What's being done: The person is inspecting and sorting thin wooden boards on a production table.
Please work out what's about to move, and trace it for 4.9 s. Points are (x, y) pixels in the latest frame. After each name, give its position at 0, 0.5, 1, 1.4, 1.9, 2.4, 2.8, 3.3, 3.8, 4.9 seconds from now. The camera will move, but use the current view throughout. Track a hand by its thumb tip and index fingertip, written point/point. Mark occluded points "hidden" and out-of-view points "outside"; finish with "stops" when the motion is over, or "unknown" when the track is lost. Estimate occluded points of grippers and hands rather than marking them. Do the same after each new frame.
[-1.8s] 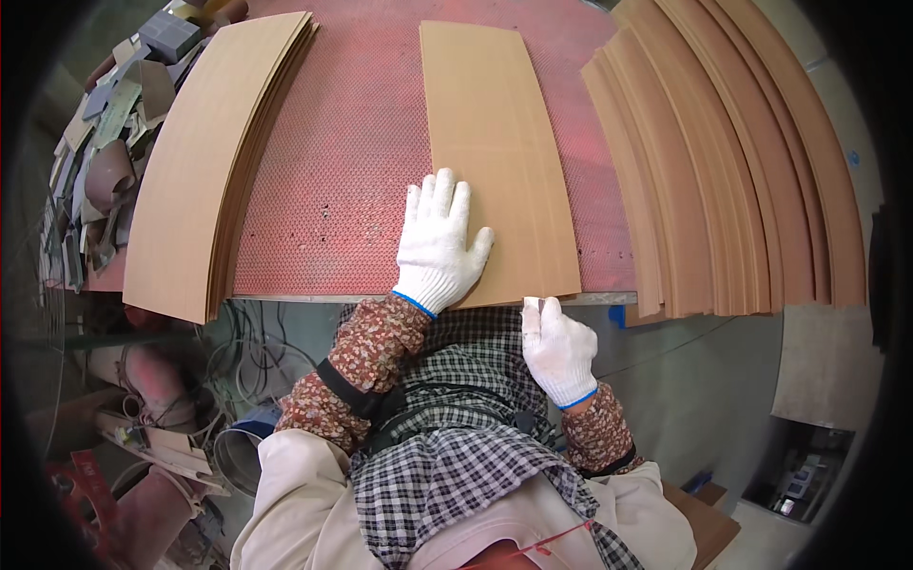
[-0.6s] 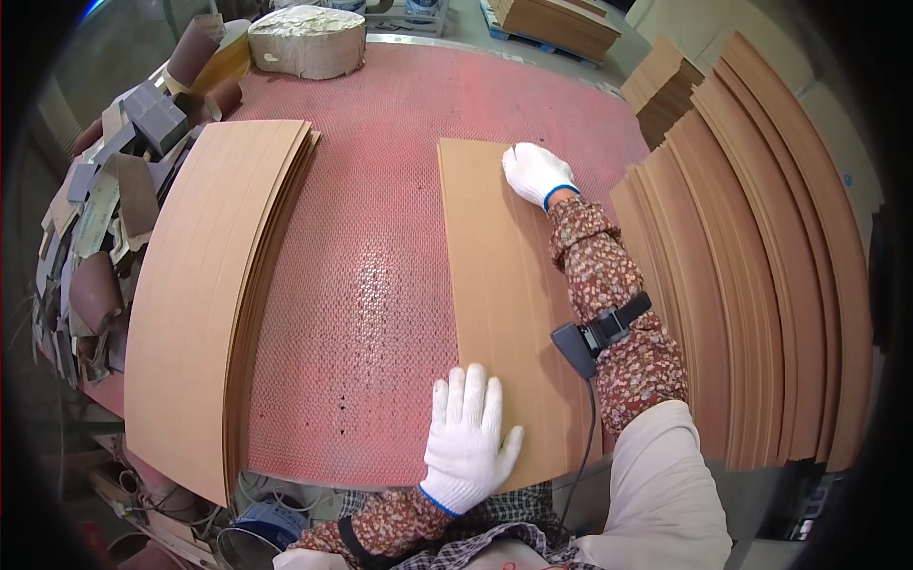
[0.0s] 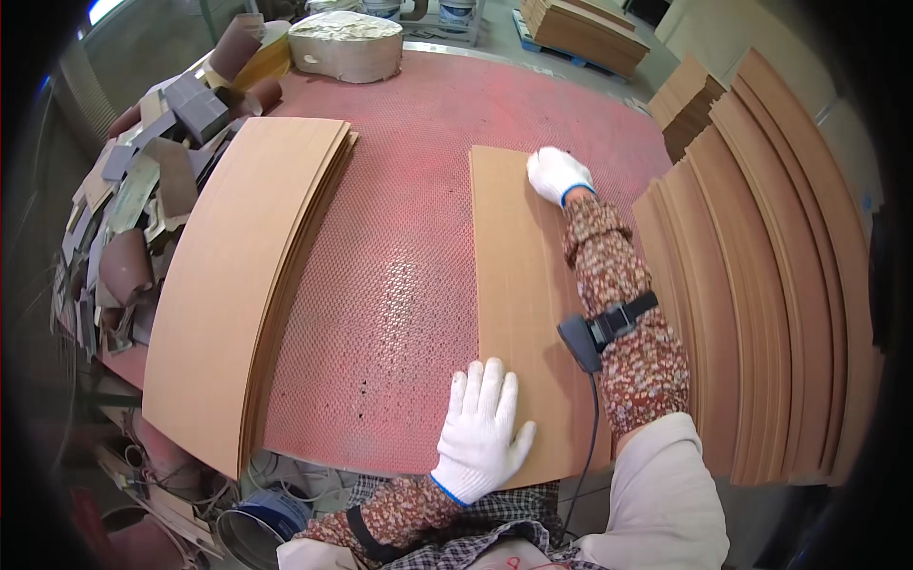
small folded sandpaper piece: (536, 154) (560, 310) (553, 457) (541, 457) (546, 389) (549, 192) (549, 157) (534, 161) (549, 337) (527, 469)
left hand: (527, 430)/(512, 376) (514, 408)/(502, 361) (496, 391)/(486, 350) (498, 390)/(489, 350) (502, 397)/(493, 353) (523, 426)/(517, 376) (531, 472)/(527, 426) (528, 438)/(521, 390) (510, 413)/(502, 374) (494, 398)/(489, 369)
right hand: (538, 165)/(538, 171) (555, 317)/(564, 325) (545, 461)/(558, 469) (531, 461)/(543, 471) (536, 399)/(545, 399) (542, 199)/(547, 209) (540, 163)/(548, 170) (532, 173)/(539, 179) (541, 340)/(551, 346) (516, 473)/(530, 479)

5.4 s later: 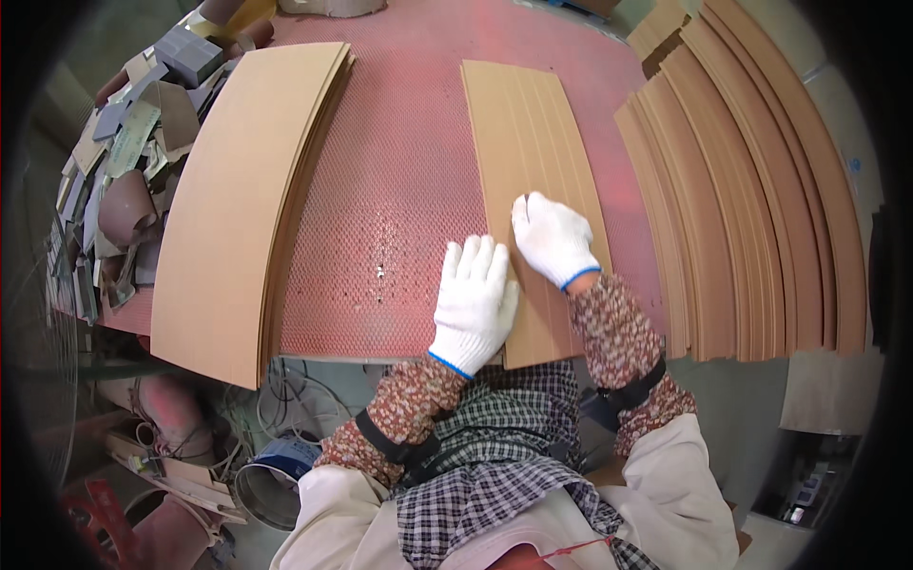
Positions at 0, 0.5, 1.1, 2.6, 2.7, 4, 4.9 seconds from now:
thin wooden board: (536, 192) (536, 192) (536, 192) (581, 234) (581, 237) (375, 228) (254, 202)
small folded sandpaper piece: (525, 199) (496, 73) (492, 51) (606, 324) (605, 324) (459, 323) (302, 355)
left hand: (508, 285)/(499, 244) (513, 306)/(502, 258) (513, 307)/(506, 257) (507, 313)/(500, 299) (508, 321)/(500, 308) (280, 334)/(296, 318) (169, 298)/(140, 292)
right hand: (518, 202)/(530, 215) (493, 80)/(500, 88) (485, 59)/(494, 66) (604, 325)/(606, 333) (603, 326)/(605, 334) (457, 331)/(450, 314) (295, 372)/(305, 356)

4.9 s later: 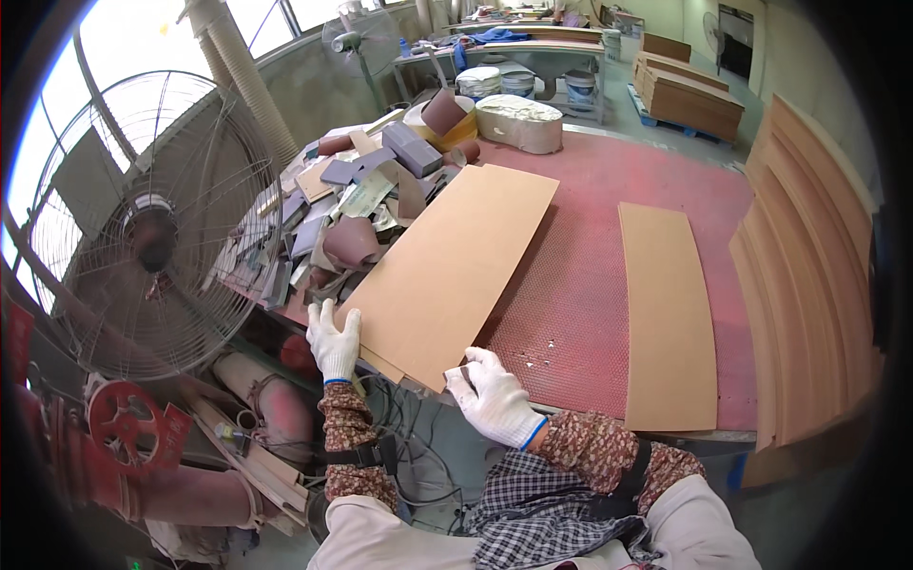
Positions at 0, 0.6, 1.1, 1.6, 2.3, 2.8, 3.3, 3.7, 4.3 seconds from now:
thin wooden board: (454, 264) (456, 263) (457, 268) (449, 265) (449, 263) (445, 272) (448, 268) (450, 268) (465, 245)
small folded sandpaper piece: (458, 372) (440, 358) (479, 292) (475, 284) (439, 392) (430, 405) (431, 402) (452, 406) (695, 407)
left hand: (352, 316)/(326, 304) (357, 327)/(353, 320) (357, 329)/(356, 319) (353, 333)/(355, 323) (359, 331)/(364, 319) (360, 332)/(366, 321) (360, 327)/(368, 317) (347, 330)/(344, 318) (595, 340)/(588, 309)
right hand: (451, 379)/(457, 377) (436, 362)/(451, 361) (473, 297)/(479, 297) (467, 289)/(477, 294) (431, 398)/(442, 398) (421, 414)/(436, 407) (422, 409)/(435, 404) (451, 415)/(459, 409) (692, 409)/(690, 421)

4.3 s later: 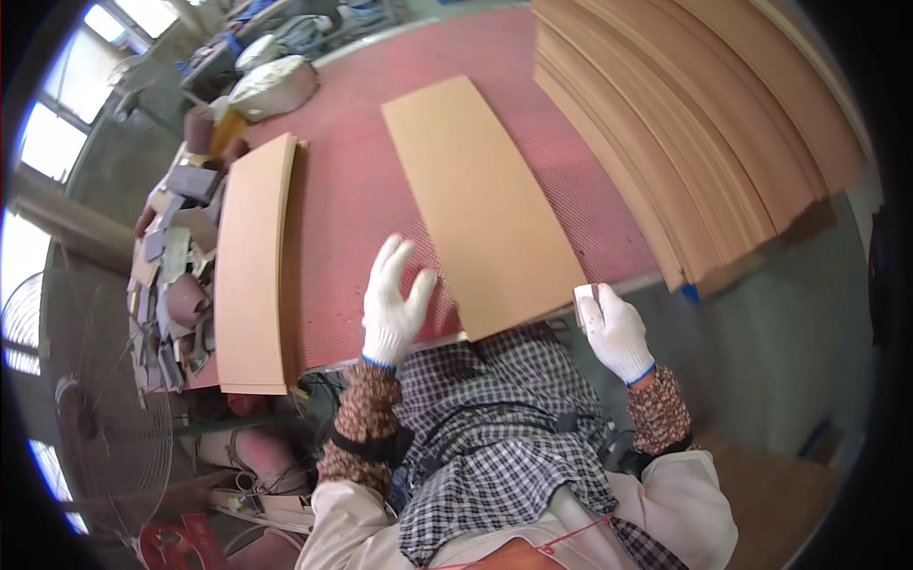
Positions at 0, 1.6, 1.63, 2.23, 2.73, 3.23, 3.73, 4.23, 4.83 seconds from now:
small folded sandpaper piece: (586, 292) (487, 102) (484, 100) (485, 79) (551, 203) (582, 323) (567, 318) (497, 147) (457, 80)
left hand: (425, 275)/(404, 245) (481, 277)/(449, 240) (483, 280)/(450, 243) (490, 276)/(457, 239) (472, 248)/(439, 216) (467, 247)/(437, 217) (466, 245)/(436, 215) (473, 254)/(441, 220) (491, 283)/(461, 247)
right hand: (581, 298)/(587, 306) (486, 112)/(496, 114) (483, 108)/(494, 110) (484, 92)/(491, 95) (545, 208)/(565, 216) (578, 325)/(594, 338) (562, 318)/(578, 331) (496, 156)/(506, 159) (458, 87)/(466, 89)

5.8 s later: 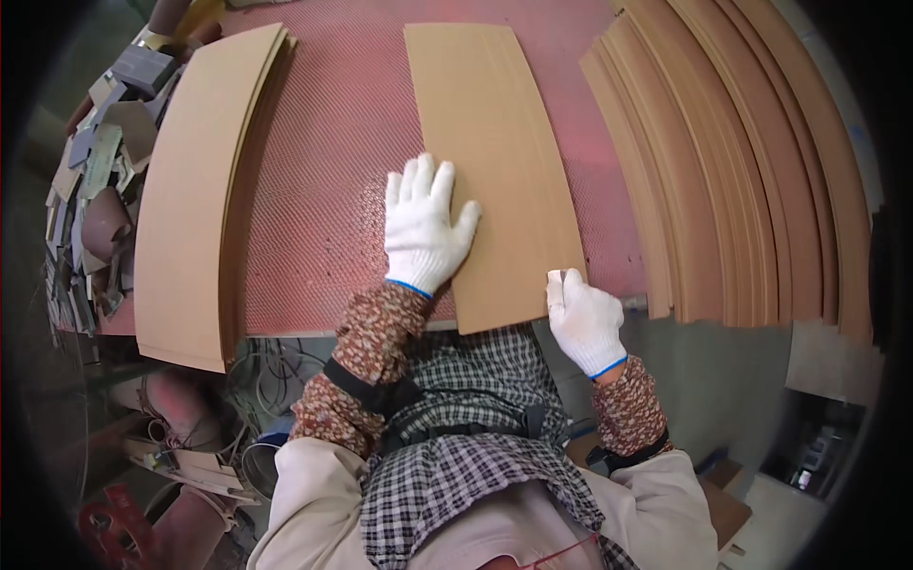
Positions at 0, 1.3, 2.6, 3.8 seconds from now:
small folded sandpaper piece: (558, 275) (539, 252) (503, 42) (531, 326)
left hand: (470, 206)/(445, 163) (470, 209)/(447, 166) (495, 232)/(471, 182) (471, 208)/(449, 172)
right hand: (552, 278)/(565, 287) (531, 256)/(546, 266) (502, 45)/(512, 56) (521, 333)/(537, 347)

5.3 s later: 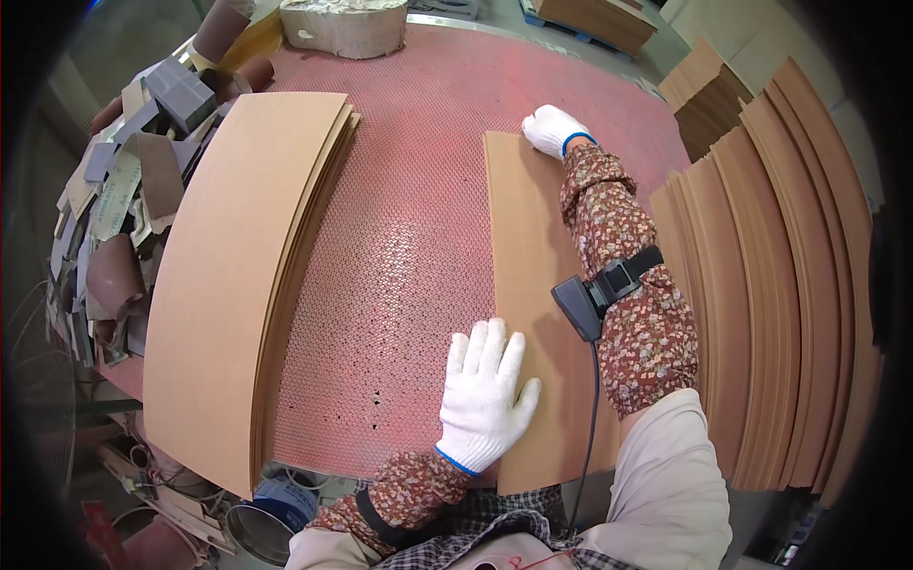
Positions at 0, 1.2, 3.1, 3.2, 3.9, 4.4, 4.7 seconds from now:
small folded sandpaper piece: (532, 117) (548, 460) (510, 116) (508, 118) (537, 403) (559, 460) (593, 422)
left hand: (526, 386)/(515, 338) (499, 357)/(496, 327) (507, 382)/(506, 338) (507, 379)/(506, 336) (504, 359)/(501, 332) (497, 378)/(498, 353) (503, 455)/(493, 440)
right hand: (527, 125)/(530, 132) (539, 464)/(551, 474) (507, 126)/(509, 133) (508, 132)/(510, 138) (527, 411)/(539, 413) (554, 463)/(561, 469) (591, 427)/(596, 426)

